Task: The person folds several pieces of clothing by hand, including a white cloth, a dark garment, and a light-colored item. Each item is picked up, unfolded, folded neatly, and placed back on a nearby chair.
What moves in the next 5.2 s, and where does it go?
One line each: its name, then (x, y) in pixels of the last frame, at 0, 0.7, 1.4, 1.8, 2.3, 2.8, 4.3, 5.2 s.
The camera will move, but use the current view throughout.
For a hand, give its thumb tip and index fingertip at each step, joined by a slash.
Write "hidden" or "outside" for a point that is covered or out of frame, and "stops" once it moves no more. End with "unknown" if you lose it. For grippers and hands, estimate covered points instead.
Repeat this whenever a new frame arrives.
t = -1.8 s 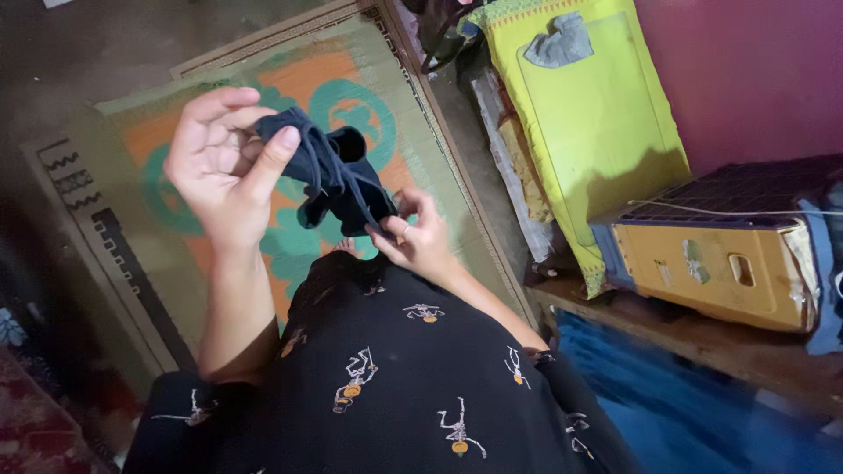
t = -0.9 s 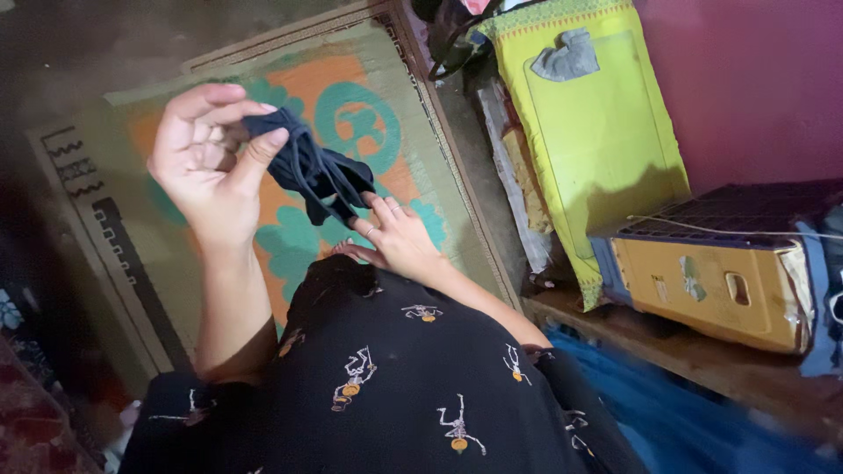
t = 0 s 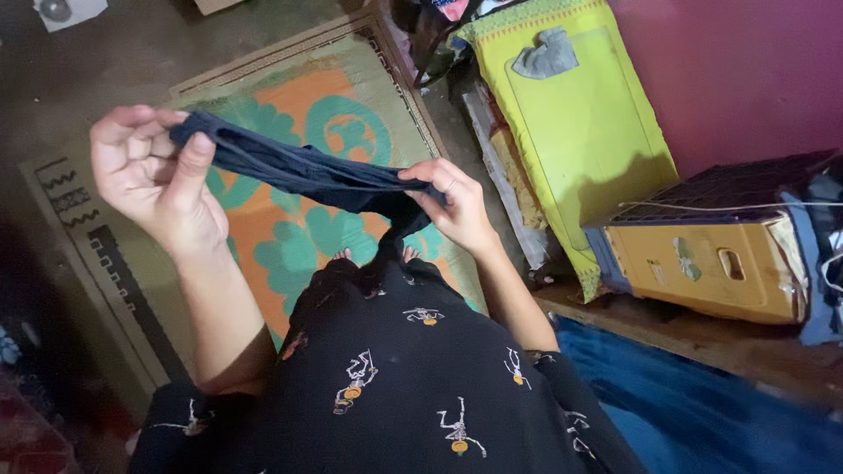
dark navy garment: (316, 175) (335, 132) (399, 196) (402, 187) (397, 202) (378, 202) (366, 240) (419, 218)
left hand: (200, 129)/(143, 107) (267, 27)/(248, 3) (313, 181)/(351, 200) (354, 213)/(359, 174) (371, 213)/(359, 145) (344, 193)/(333, 140) (408, 216)/(406, 201) (370, 181)/(376, 162)
right hand: (410, 193)/(406, 176) (395, 207)/(402, 195) (456, 180)/(437, 158) (464, 172)/(441, 158) (464, 164)/(433, 165) (415, 223)/(438, 156) (394, 232)/(406, 211) (445, 214)/(449, 207)

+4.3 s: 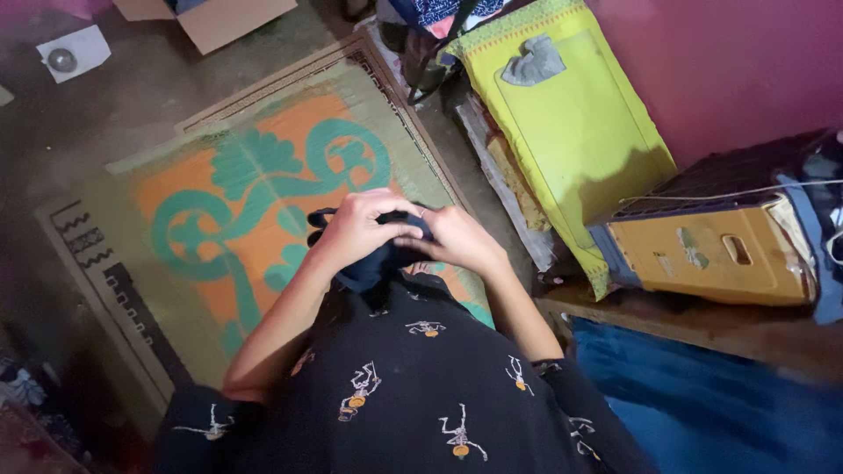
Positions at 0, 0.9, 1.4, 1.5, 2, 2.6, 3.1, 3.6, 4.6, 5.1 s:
dark navy garment: (375, 257) (425, 231) (462, 198) (455, 190) (400, 212) (424, 214) (411, 216) (401, 203) (409, 201) (408, 179)
left hand: (413, 230)/(411, 216) (374, 199)/(378, 181) (370, 206)/(388, 213) (412, 242)/(425, 248) (370, 188)/(414, 185) (319, 181)/(383, 183) (383, 191)/(369, 181) (394, 199)/(339, 161) (388, 210)/(374, 178) (403, 211)/(401, 179)
right hand: (401, 247)/(412, 225) (450, 225)/(452, 218) (487, 166)/(485, 162) (480, 165)/(476, 155) (442, 190)/(431, 179) (470, 197)/(469, 173) (447, 203)/(447, 178) (414, 225)/(441, 173) (427, 214)/(460, 164) (400, 220)/(425, 170)

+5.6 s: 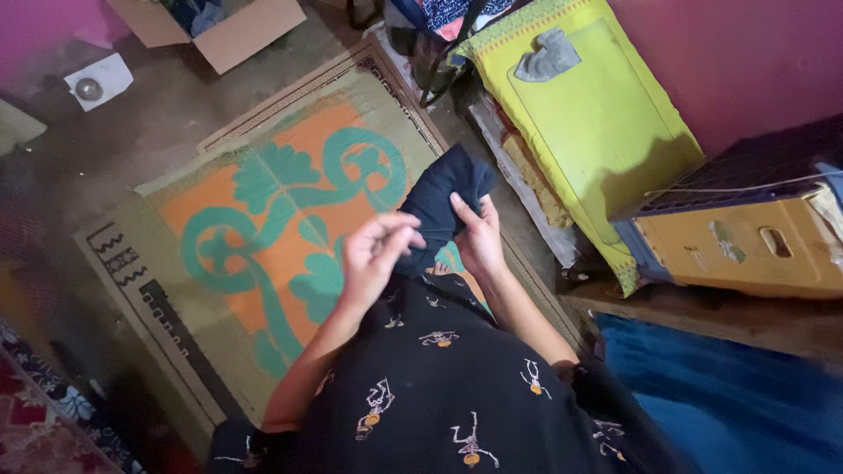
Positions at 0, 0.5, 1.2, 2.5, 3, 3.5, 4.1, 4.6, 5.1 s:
dark navy garment: (441, 204) (450, 205) (400, 229) (369, 153) (397, 99) (451, 7) outside outside outside
left hand: (410, 230)/(417, 218) (401, 246)/(403, 230) (391, 265)/(387, 229) (330, 163)/(322, 143) (347, 86)/(354, 83) outside outside outside outside
right hand: (456, 200)/(458, 179) (473, 195)/(476, 174) (409, 226)/(417, 193) (419, 139)/(415, 115) (438, 99)/(428, 96) (469, 12)/(469, 7) outside outside outside

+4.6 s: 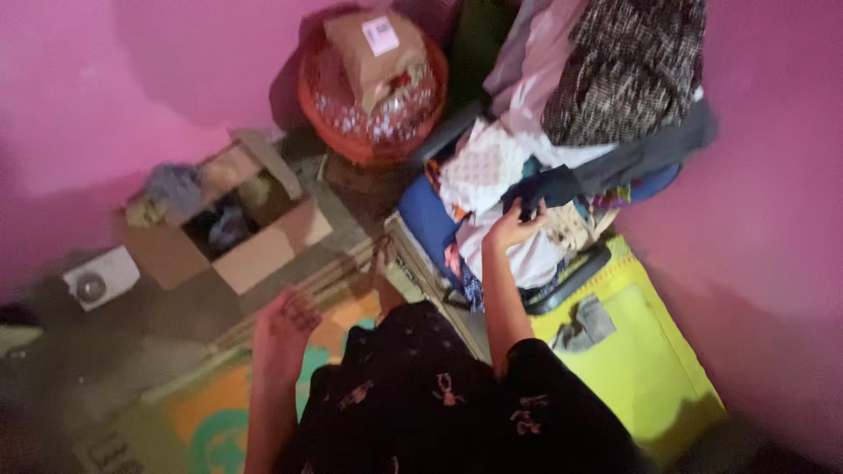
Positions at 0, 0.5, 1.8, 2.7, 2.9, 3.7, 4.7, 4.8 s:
dark navy garment: (543, 190) (471, 150) (485, 151) (480, 140) stops
left hand: (277, 302)/(293, 294) (281, 230)/(295, 231) (306, 180)/(313, 189) (367, 149)/(380, 159) (375, 133)/(387, 146) (433, 408)/(431, 415) (471, 197)/(462, 165) (474, 181)/(465, 146)
right hand: (521, 197)/(544, 193) (461, 176)/(469, 158) (450, 152)/(493, 141) (442, 142)/(485, 131) (431, 157)/(466, 152) (380, 407)/(402, 404) (441, 370)/(452, 362) (451, 358)/(461, 351)

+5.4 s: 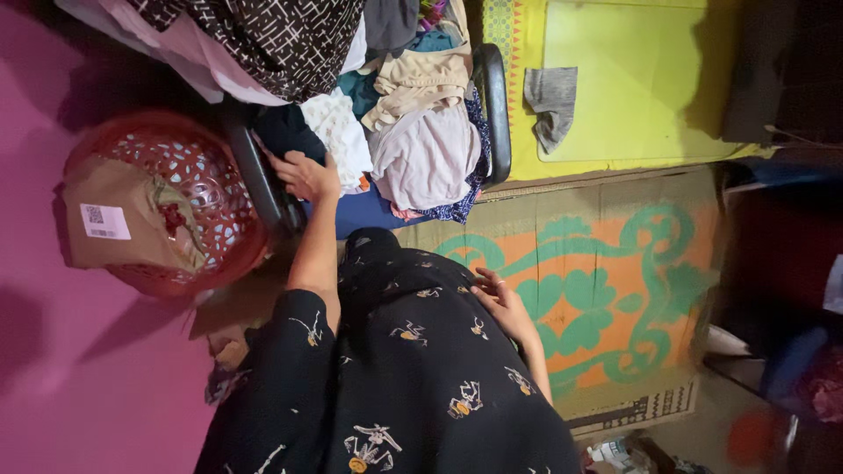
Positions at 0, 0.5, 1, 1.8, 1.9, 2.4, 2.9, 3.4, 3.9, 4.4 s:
dark navy garment: (287, 136) (285, 132) (304, 128) (335, 103) (337, 112) (380, 147) hidden hidden hidden hidden
left hand: (329, 153)/(291, 154) (327, 145)/(311, 157) (334, 149)/(311, 136) (367, 145)/(356, 110) (367, 147)/(351, 105) (493, 237)/(501, 188) (658, 383)/(699, 356) (721, 429)/(760, 419) outside outside
right hand: (476, 290)/(478, 270) (474, 291)/(478, 272) (470, 293)/(475, 275) (464, 302)/(473, 283) (466, 301)/(474, 283) (512, 305)/(534, 287) (641, 382)/(665, 372) (705, 422)/(729, 416) (842, 450)/outside outside

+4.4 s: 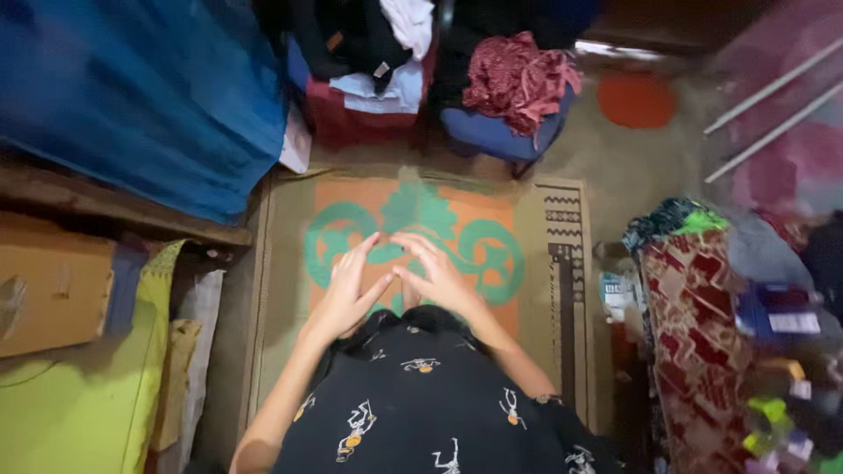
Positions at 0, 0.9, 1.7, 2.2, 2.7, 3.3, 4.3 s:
white garment with pink trim: (410, 24) (410, 24) (407, 23) (266, 59) (350, 277) (422, 422) outside
left hand: (387, 282)/(373, 237) (388, 46)/(380, 13) (355, 19)/(342, 23) (395, 74)/(361, 89) (419, 299)/(406, 310) (439, 457)/outside outside
right hand: (394, 274)/(391, 244) (384, 58)/(377, 31) (394, 0)/(403, 3) outside (322, 224)/(299, 251) (379, 430)/(385, 434) outside

